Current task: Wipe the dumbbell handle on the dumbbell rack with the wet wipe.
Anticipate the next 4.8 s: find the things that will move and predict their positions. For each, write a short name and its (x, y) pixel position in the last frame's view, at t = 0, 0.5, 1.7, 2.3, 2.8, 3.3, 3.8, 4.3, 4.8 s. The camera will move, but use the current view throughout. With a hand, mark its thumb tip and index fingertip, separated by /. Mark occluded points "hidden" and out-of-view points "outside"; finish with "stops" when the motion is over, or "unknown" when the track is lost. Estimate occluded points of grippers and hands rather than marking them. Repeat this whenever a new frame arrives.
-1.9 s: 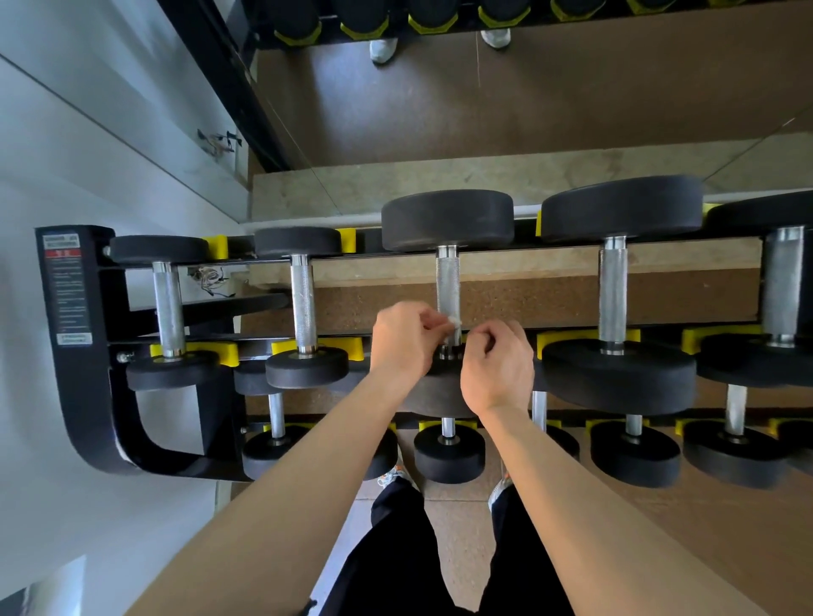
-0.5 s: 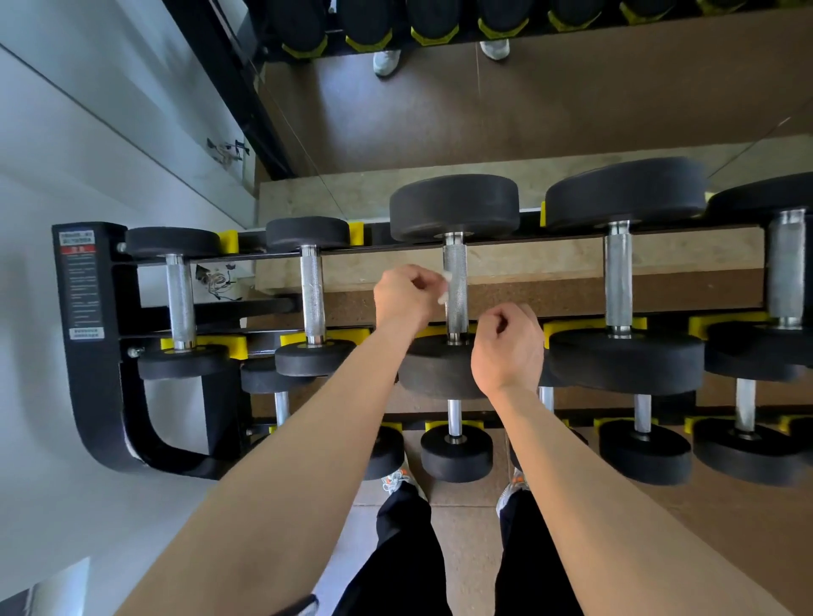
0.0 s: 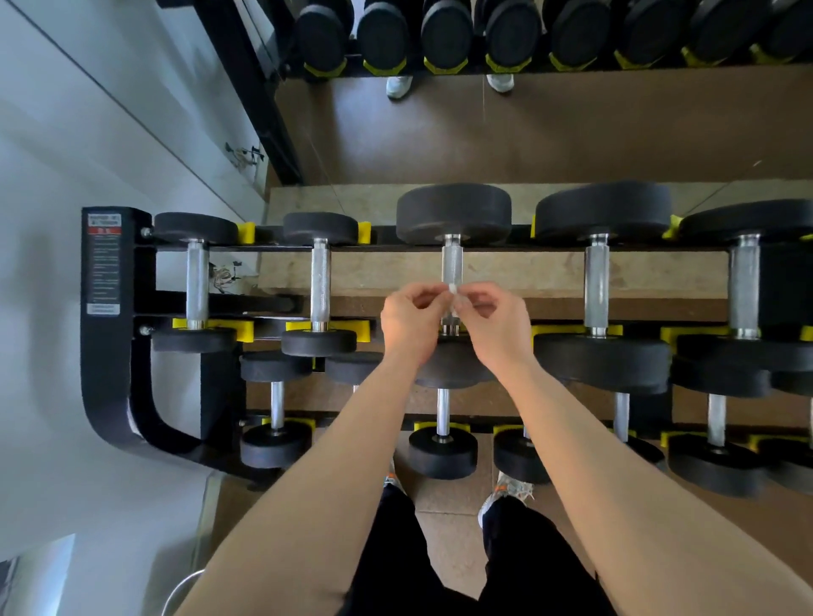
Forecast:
small white wet wipe: (452, 291) (454, 263) (454, 290) (453, 292) (463, 255) (463, 264) (456, 285) (442, 265) (438, 288)
left hand: (446, 295)/(445, 288) (413, 280)/(429, 282) (411, 283)/(423, 294) (409, 279)/(424, 291) (409, 281)/(424, 292) (410, 282)/(424, 294) (452, 290)/(456, 285) (437, 259)/(435, 258) (429, 290)/(435, 288)
right hand: (458, 298)/(457, 288) (456, 264)/(455, 258) (450, 289)/(456, 290) (452, 290)/(452, 288) (468, 254)/(466, 250) (466, 260)/(465, 256) (458, 289)/(454, 284) (492, 301)/(483, 295) (488, 303)/(477, 304)

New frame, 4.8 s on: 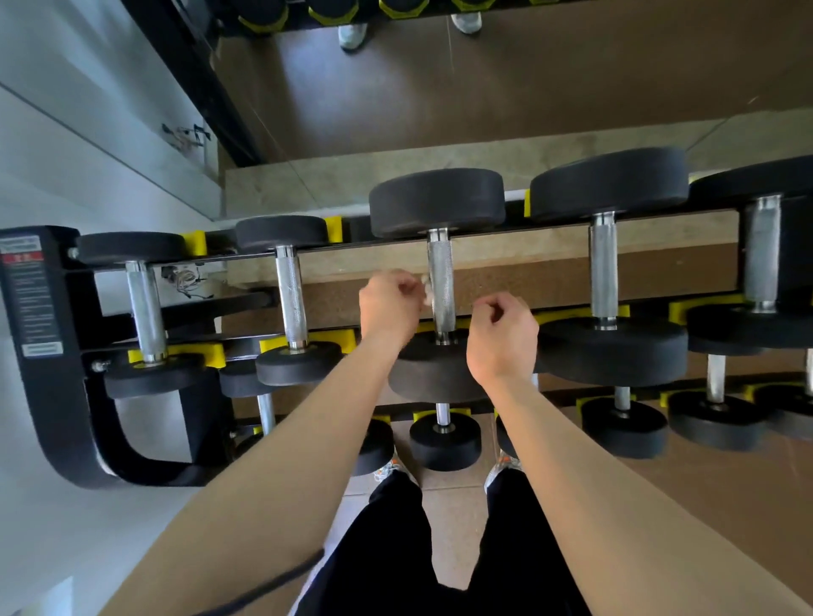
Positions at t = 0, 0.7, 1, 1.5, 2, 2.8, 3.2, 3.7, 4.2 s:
small white wet wipe: (427, 290) (451, 296) (456, 263) (435, 304) (291, 374) (297, 345) (287, 290) (276, 272) (287, 278)
left hand: (417, 293)/(424, 290) (447, 293)/(442, 288) (414, 300)/(425, 289) (388, 315)/(390, 300) (281, 390)/(283, 368) (289, 350)/(284, 338) (239, 332)/(246, 323) (258, 318)/(263, 306) (253, 317)/(262, 309)
right hand: (486, 305)/(474, 307) (464, 294)/(456, 281) (462, 261)/(463, 253) (438, 300)/(443, 300) (284, 384)/(289, 359) (290, 348)/(296, 327) (287, 289)/(294, 279) (281, 276)/(282, 274) (290, 273)/(287, 273)

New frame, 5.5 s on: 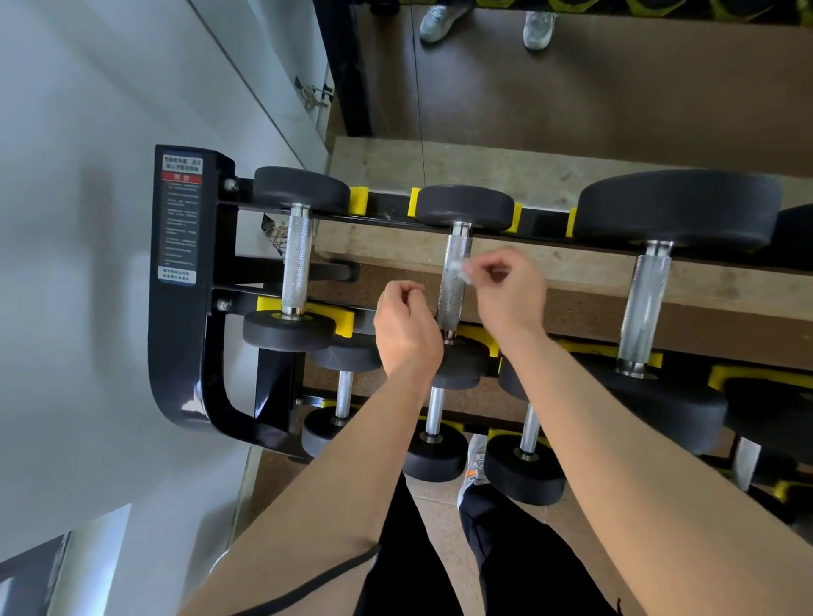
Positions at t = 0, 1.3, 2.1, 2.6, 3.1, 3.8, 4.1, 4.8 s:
small white wet wipe: (460, 268) (451, 279) (431, 305) (423, 305) (423, 290) (429, 292) (429, 287) (440, 271)
left hand: (408, 295)/(423, 288) (445, 274)/(446, 273) (425, 302)/(425, 300) (416, 301)/(415, 298) (413, 285)/(412, 282) (422, 288)/(421, 285) (420, 282)/(419, 280) (429, 266)/(430, 254)
right hand: (466, 265)/(466, 264) (493, 305)/(479, 296) (451, 273)/(470, 284) (468, 271)/(467, 277) (476, 285)/(471, 300) (464, 281)/(463, 288) (466, 279)/(465, 283) (493, 307)/(481, 320)

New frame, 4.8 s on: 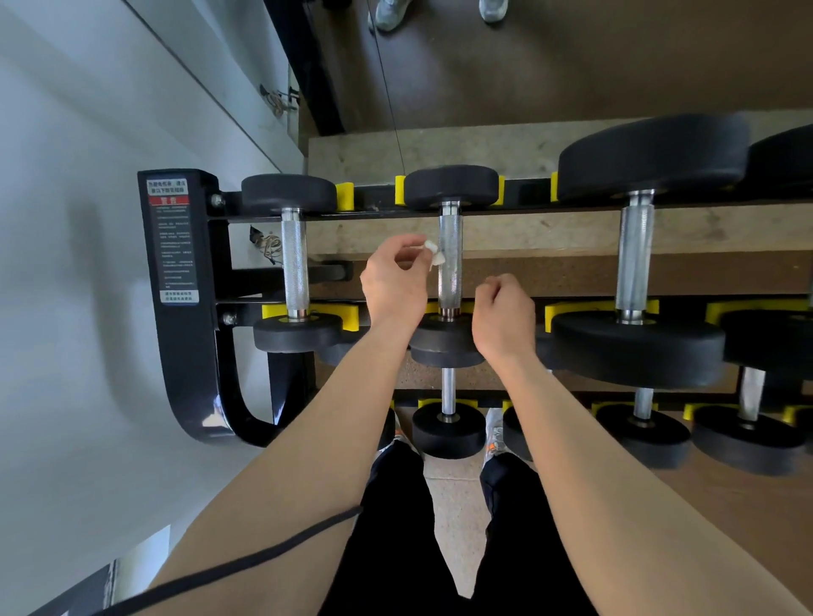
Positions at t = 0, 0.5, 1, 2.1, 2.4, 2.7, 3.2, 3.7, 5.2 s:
small white wet wipe: (434, 253) (444, 252) (440, 230) (448, 301) (446, 253) (443, 288) (461, 239) (451, 237) (445, 298)
left hand: (423, 249)/(422, 238) (441, 237)/(440, 242) (437, 224)/(437, 220) (445, 297)/(441, 297) (442, 241)/(440, 243) (443, 275)/(440, 275) (410, 263)/(413, 254) (404, 265)/(408, 259) (407, 266)/(412, 261)
right hand: (490, 280)/(481, 294) (481, 279)/(495, 258) (488, 276)/(483, 270) (487, 276)/(479, 270) (485, 277)/(478, 272) (480, 272)/(474, 269) (469, 235)/(463, 226) (461, 234)/(454, 220) (452, 300)/(449, 302)

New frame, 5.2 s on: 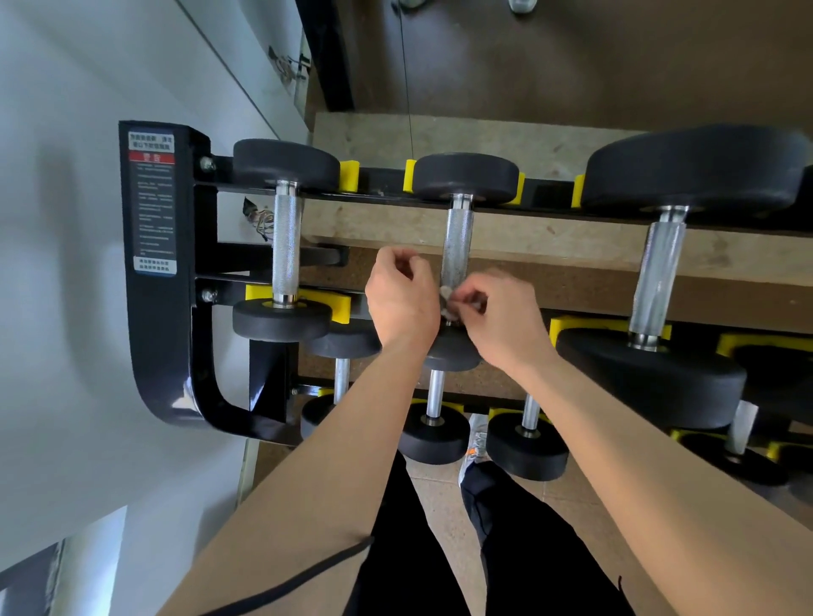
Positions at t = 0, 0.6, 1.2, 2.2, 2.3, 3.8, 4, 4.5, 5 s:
small white wet wipe: (447, 300) (465, 290) (453, 306) (254, 252) (261, 230) (270, 262) (273, 247) (273, 226) (273, 211)
left hand: (410, 260)/(416, 255) (411, 260)/(419, 257) (426, 295)/(429, 281) (244, 253)/(246, 232) (251, 232)/(256, 213) (272, 248)/(272, 248) (272, 242)/(274, 241) (270, 221)/(271, 218) (271, 203)/(271, 202)
right hand: (455, 303)/(452, 304) (470, 280)/(468, 281) (466, 303)/(461, 294) (310, 289)/(301, 277) (320, 284)/(308, 274) (317, 263)/(305, 267) stops

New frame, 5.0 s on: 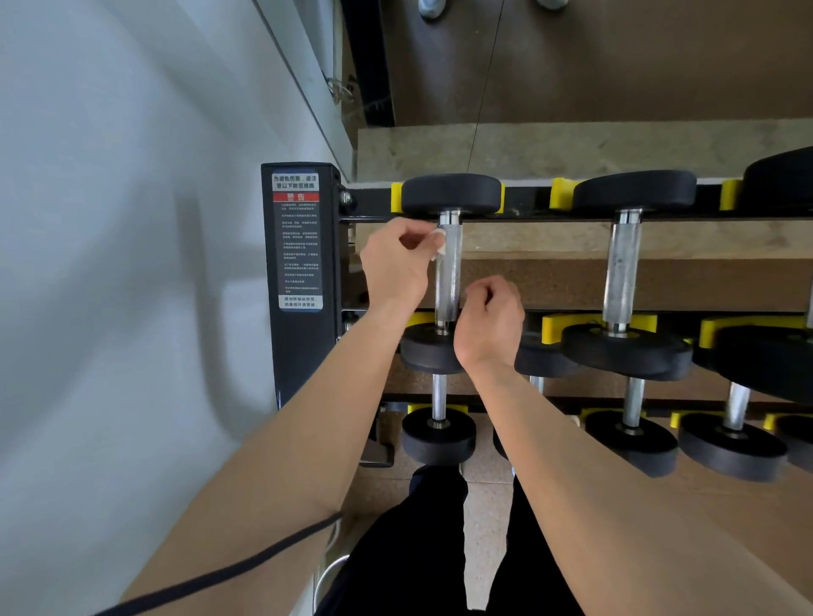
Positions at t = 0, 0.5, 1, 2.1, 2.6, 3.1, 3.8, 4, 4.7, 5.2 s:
small white wet wipe: (440, 241) (449, 230) (453, 265) (459, 231) (458, 233) (447, 272) (448, 271) (441, 313) (442, 233) (435, 242)
left hand: (439, 233)/(437, 233) (448, 235)/(447, 230) (451, 262)/(447, 258) (413, 270)/(420, 257) (407, 269)/(416, 264) (406, 271)/(417, 268) stops
right hand: (483, 287)/(468, 294) (482, 287)/(467, 295) (480, 288)/(467, 295) (466, 232)/(463, 227) (463, 237)/(456, 220) (457, 271)/(452, 266) (449, 268)/(447, 264) (454, 307)/(448, 311) (456, 234)/(449, 218) (450, 239)/(445, 231)

